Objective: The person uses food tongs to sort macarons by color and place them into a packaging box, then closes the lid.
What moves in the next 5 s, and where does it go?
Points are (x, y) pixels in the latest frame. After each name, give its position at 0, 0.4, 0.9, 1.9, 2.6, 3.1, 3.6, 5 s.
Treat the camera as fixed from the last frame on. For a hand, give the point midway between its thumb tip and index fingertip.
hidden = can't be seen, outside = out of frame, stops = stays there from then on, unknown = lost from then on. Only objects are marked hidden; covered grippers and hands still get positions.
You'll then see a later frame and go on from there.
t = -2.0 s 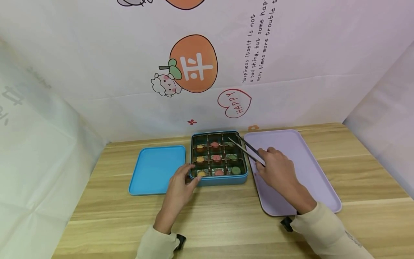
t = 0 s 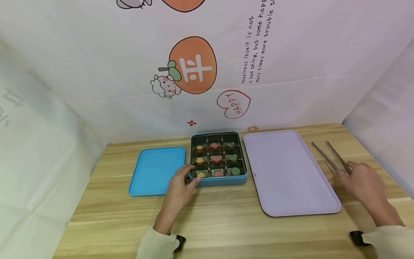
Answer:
left hand: (202, 172) (202, 172) (201, 172) (194, 176) (164, 187) (150, 190) (149, 187) (144, 193)
right hand: (349, 168) (348, 167) (349, 171) (274, 161) (195, 191) (178, 189) (175, 186) (173, 183)

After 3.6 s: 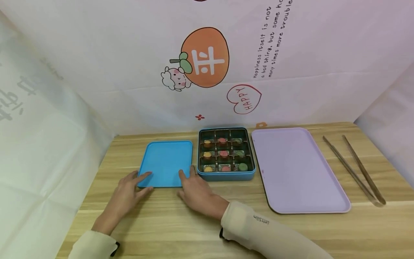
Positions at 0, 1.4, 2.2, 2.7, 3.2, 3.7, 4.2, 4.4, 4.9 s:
blue square box lid: (166, 164) (159, 167) (155, 168) (156, 169) (157, 168) (163, 169) (180, 168) (187, 164) (211, 142)
left hand: (156, 181) (151, 186) (145, 189) (140, 187) (130, 181) (135, 183) (149, 180) (156, 177) (179, 154)
right hand: (183, 180) (180, 177) (185, 171) (184, 171) (191, 169) (201, 168) (221, 169) (229, 166) (250, 146)

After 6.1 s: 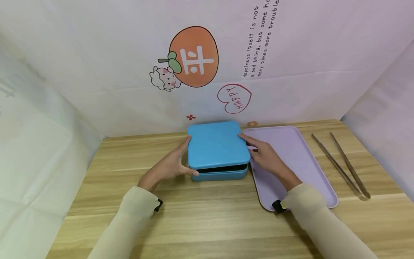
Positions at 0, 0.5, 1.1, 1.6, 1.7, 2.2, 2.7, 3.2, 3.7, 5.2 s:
left hand: (199, 153) (201, 156) (202, 159) (203, 160) (203, 159) (204, 164) (203, 163) (210, 154) (217, 143) (217, 141)
right hand: (248, 141) (250, 145) (250, 147) (244, 157) (244, 159) (245, 162) (245, 162) (235, 153) (219, 143) (221, 139)

